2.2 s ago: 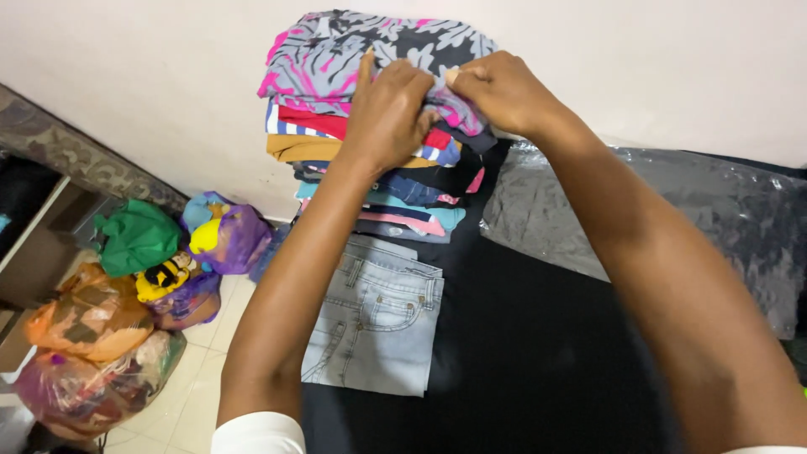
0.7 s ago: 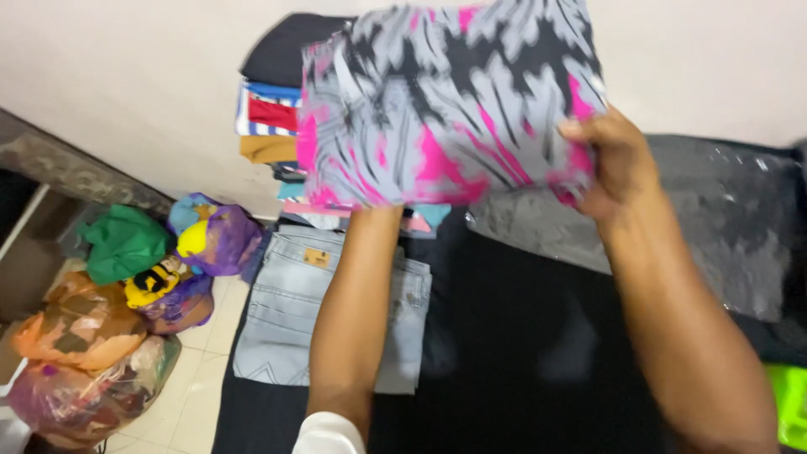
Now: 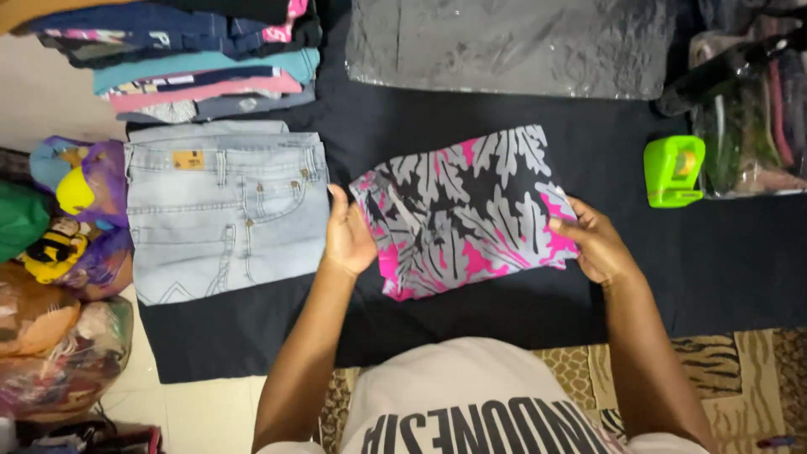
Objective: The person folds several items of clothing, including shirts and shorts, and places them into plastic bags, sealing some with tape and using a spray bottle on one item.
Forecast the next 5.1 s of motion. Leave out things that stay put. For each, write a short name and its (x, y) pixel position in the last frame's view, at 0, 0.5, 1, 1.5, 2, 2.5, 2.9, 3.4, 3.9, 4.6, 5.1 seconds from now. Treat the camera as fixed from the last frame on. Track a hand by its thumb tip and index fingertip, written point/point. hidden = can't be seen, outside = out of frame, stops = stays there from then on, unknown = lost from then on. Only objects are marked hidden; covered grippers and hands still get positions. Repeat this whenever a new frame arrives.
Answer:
pink and gray leaf-print shorts: (464, 212) (472, 212) (478, 221) (473, 221) (466, 234) (517, 234) (631, 208) (480, 221) (487, 223) (486, 220) (483, 210)
left hand: (332, 184)/(388, 177) (369, 199)/(343, 191) (412, 245)/(365, 180) (415, 277)/(370, 219) (492, 226)/(563, 195) (529, 192)/(531, 194) (607, 171)/(630, 152) (415, 210)/(406, 181) (414, 253)/(365, 217) (393, 189)/(382, 179) (406, 260)/(359, 224)
right hand: (547, 225)/(549, 200) (545, 232)/(551, 209) (544, 250)/(549, 222) (537, 262)/(550, 231) (529, 263)/(540, 227) (596, 247)/(585, 203) (662, 225)/(604, 184) (568, 228)/(559, 206) (555, 264)/(566, 211) (498, 196)/(511, 161) (655, 113)/(737, 106)

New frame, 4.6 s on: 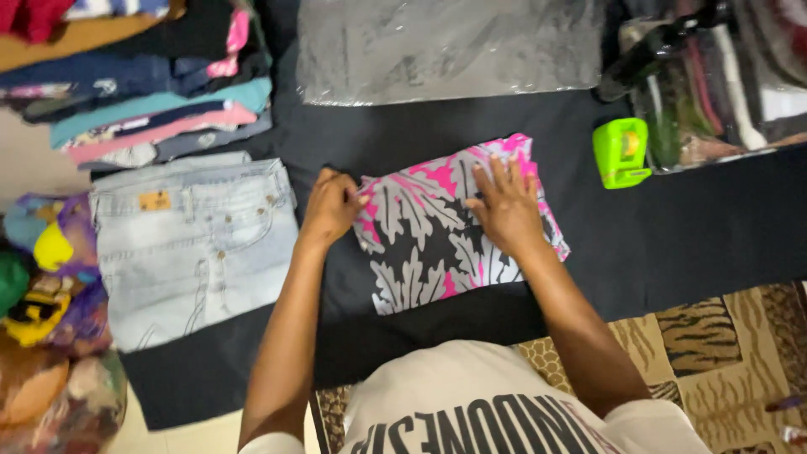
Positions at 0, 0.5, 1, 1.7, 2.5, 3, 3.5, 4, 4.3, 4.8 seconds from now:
pink and gray leaf-print shorts: (454, 227) (446, 219) (446, 219) (446, 219) (446, 219) (446, 219) (443, 196) (448, 201) (451, 204) (454, 197)
black spray bottle: (649, 54) (649, 54) (648, 78) (454, 266) (483, 267) (503, 272) (457, 285) (452, 292) (441, 280) (501, 271)
left hand: (365, 201)/(354, 193) (383, 272)/(333, 240) (392, 297)/(349, 251) (373, 193)/(360, 192) (358, 192)/(342, 179) (422, 267)/(409, 242) (421, 274)/(417, 258) (418, 265)/(412, 261) (420, 273)/(414, 266) (421, 287)/(415, 281)
right hand: (468, 200)/(476, 165) (610, 106)/(685, 93) (688, 47)/(736, 42) (440, 221)/(435, 229) (477, 219)/(473, 217) (489, 228)/(483, 212) (450, 303)/(448, 251) (440, 308)/(441, 253) (436, 297)/(436, 249) (490, 282)/(496, 237)

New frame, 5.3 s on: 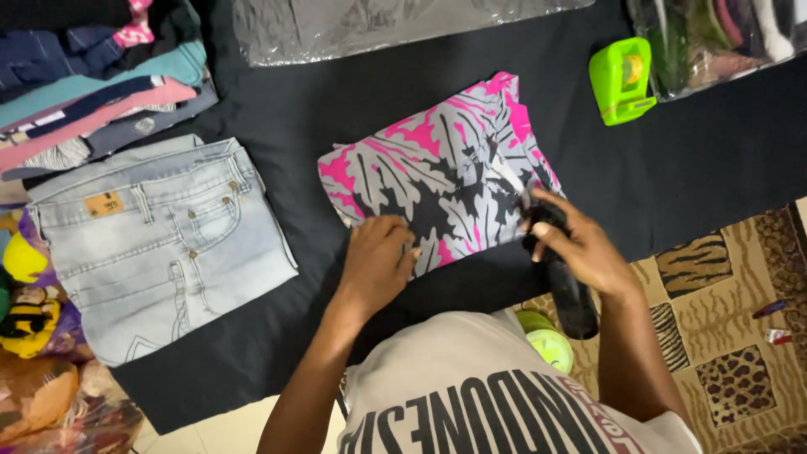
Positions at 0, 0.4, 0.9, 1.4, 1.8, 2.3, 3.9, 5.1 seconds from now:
black spray bottle: (564, 275) (553, 230) (555, 179) outside (621, 12) stops
left hand: (418, 255)/(415, 243) (471, 251)/(475, 198) (469, 249)/(477, 196) (468, 244)/(470, 193) (452, 223)/(438, 167) (405, 193)/(371, 148) outside unknown
right hand: (541, 230)/(532, 192) (545, 161)/(529, 139) (572, 100)/(556, 81) outside (645, 33)/(726, 14) (464, 147)/(480, 99) outside outside

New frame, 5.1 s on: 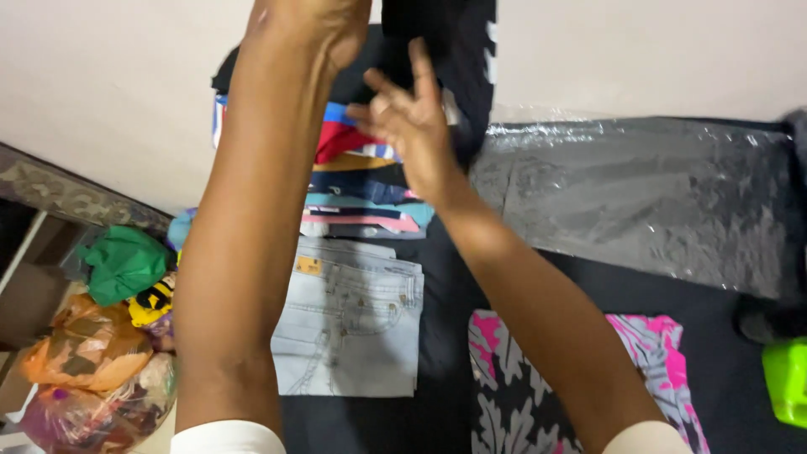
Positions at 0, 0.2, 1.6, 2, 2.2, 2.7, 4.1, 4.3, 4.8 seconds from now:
dark Paris logo T-shirt: (480, 103) (514, 113) (580, 387) (572, 393) (575, 397) (570, 403) (559, 422) (562, 423) (567, 428)
black spray bottle: (772, 320) (772, 320) (772, 320) (772, 320) (772, 320) (772, 320) (631, 342) (600, 334) (618, 340)
right hand: (383, 108)/(414, 48) (536, 138)/(508, 110) (675, 366)/(657, 356) (663, 363)/(665, 367) (679, 371)/(694, 359) (618, 393)/(636, 371) (544, 349)/(543, 334) (514, 355)/(516, 339) (535, 363)/(539, 348)

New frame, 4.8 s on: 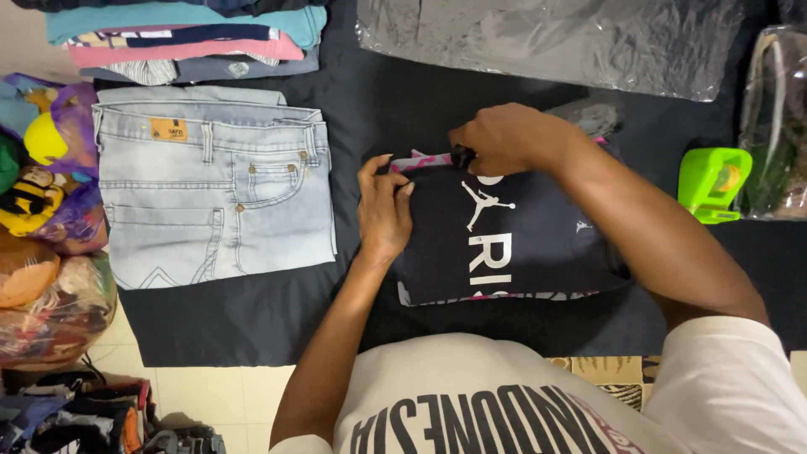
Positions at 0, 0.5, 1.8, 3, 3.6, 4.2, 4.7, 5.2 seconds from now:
dark Paris logo T-shirt: (511, 231) (509, 227) (532, 208) (528, 201) (532, 203) (531, 208) (504, 208) (504, 208)
black spray bottle: (567, 126) (623, 131) (660, 189) (580, 337) (493, 286) (474, 302) (533, 299) (527, 277)
left hand: (409, 184)/(405, 184) (409, 182)/(403, 183) (498, 240)/(494, 211) (594, 251)/(587, 245) (601, 257)/(594, 250) (600, 257)/(599, 250) (464, 240)/(443, 190) (460, 250)/(434, 195)
right hand: (473, 173)/(478, 155) (519, 161)/(529, 151) (637, 198)/(640, 173) (558, 272)/(556, 278) (477, 292)/(481, 285) (460, 305)/(462, 291) (485, 251)/(478, 235) (490, 221)/(481, 211)

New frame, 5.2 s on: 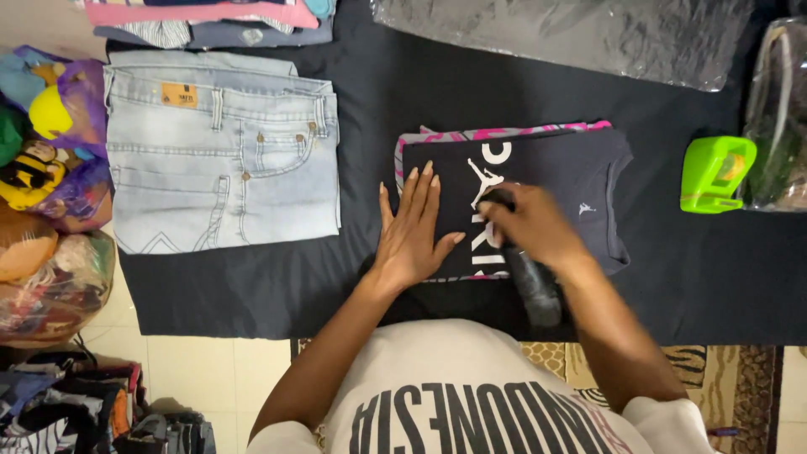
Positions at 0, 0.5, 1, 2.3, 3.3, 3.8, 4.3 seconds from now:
black spray bottle: (527, 265) (744, 83) (741, 89) (741, 89) hidden hidden hidden
left hand: (459, 237)/(434, 181) (456, 225)/(426, 170) (458, 212)/(424, 160) (475, 228)/(442, 176) outside outside outside
right hand: (491, 208)/(482, 198) outside/(794, 20) unknown

